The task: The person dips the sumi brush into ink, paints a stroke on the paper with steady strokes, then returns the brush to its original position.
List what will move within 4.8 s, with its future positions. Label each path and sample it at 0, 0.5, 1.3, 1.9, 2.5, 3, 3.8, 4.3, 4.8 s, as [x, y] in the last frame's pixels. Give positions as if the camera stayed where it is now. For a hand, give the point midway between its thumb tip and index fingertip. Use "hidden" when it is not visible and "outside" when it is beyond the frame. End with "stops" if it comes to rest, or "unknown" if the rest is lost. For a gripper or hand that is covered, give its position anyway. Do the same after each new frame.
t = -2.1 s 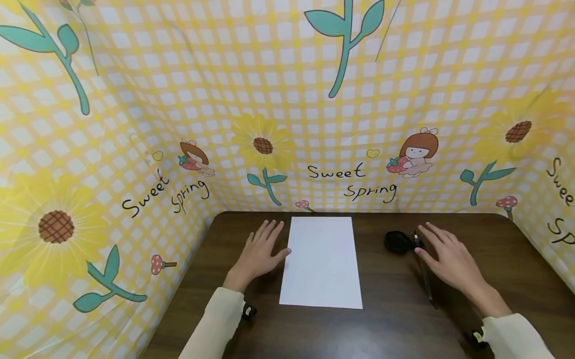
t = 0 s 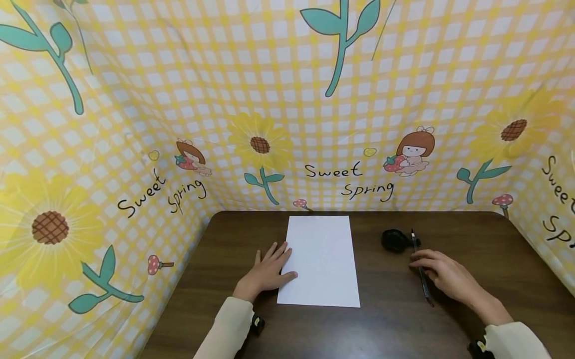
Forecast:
sumi ink brush with brown handle: [420, 266] [420, 266] [417, 265] [417, 253] [417, 241] [417, 240] [418, 235] stops
right hand: [405, 268] [406, 271] [404, 268] [403, 258] [404, 246] [406, 240] stops

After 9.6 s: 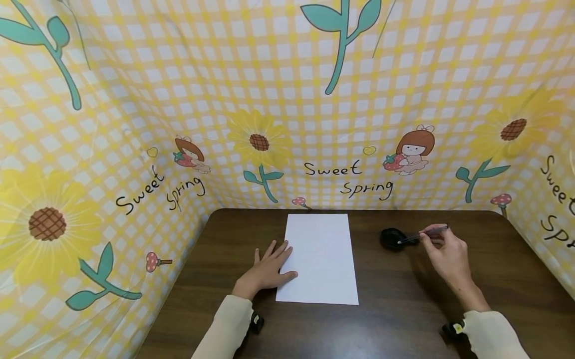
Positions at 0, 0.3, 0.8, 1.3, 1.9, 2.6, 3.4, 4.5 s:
sumi ink brush with brown handle: [421, 234] [422, 234] [425, 232] [432, 233] [436, 234] [441, 233] [434, 234] [436, 234]
right hand: [412, 232] [412, 230] [416, 229] [423, 230] [426, 231] [431, 230] [425, 230] [427, 232]

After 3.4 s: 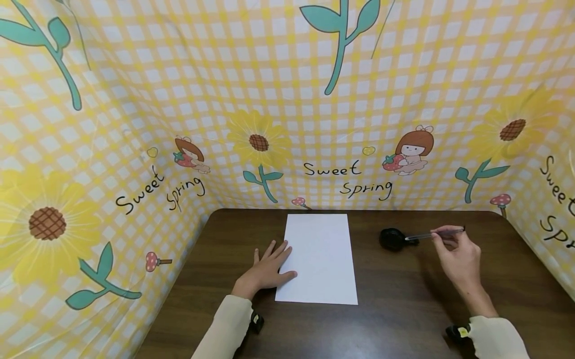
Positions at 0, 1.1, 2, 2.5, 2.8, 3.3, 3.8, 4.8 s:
sumi ink brush with brown handle: [433, 234] [436, 235] [440, 235] [440, 233] [438, 232] [433, 229] [425, 227] [413, 220]
right hand: [424, 231] [426, 232] [431, 232] [432, 230] [430, 229] [423, 226] [415, 224] [403, 217]

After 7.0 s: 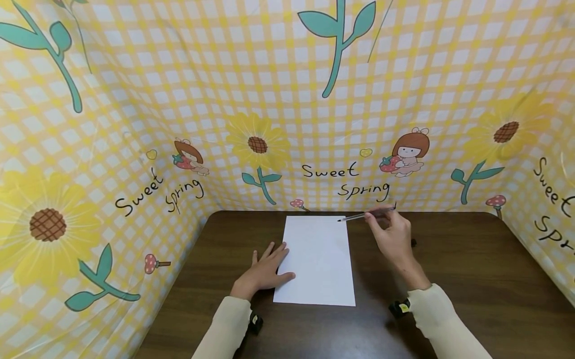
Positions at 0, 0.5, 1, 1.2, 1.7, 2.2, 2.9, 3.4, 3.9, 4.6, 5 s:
sumi ink brush with brown handle: [367, 214] [358, 216] [348, 218] [343, 218] [337, 220] [330, 223] [322, 229] [318, 235] [316, 239] [315, 243] [314, 244]
right hand: [357, 212] [346, 213] [337, 215] [333, 216] [326, 217] [320, 219] [311, 227] [308, 232] [306, 236] [304, 240] [305, 242]

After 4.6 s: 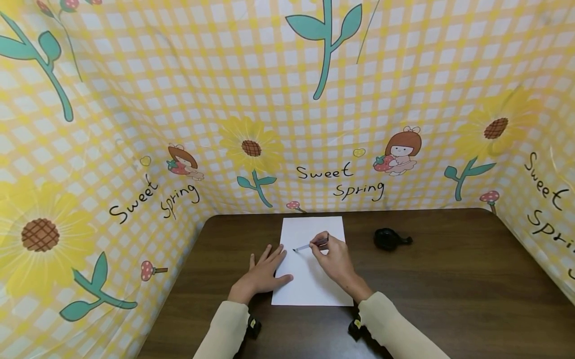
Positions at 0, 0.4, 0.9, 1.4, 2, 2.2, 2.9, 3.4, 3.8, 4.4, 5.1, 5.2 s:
sumi ink brush with brown handle: [312, 244] [311, 246] [311, 247] [311, 248] [314, 248] [316, 247] [320, 248] [323, 248] [326, 247] [329, 247] [334, 247] [335, 247]
right hand: [301, 242] [301, 244] [301, 245] [302, 246] [305, 245] [306, 246] [310, 245] [313, 246] [316, 246] [318, 246] [324, 246] [325, 246]

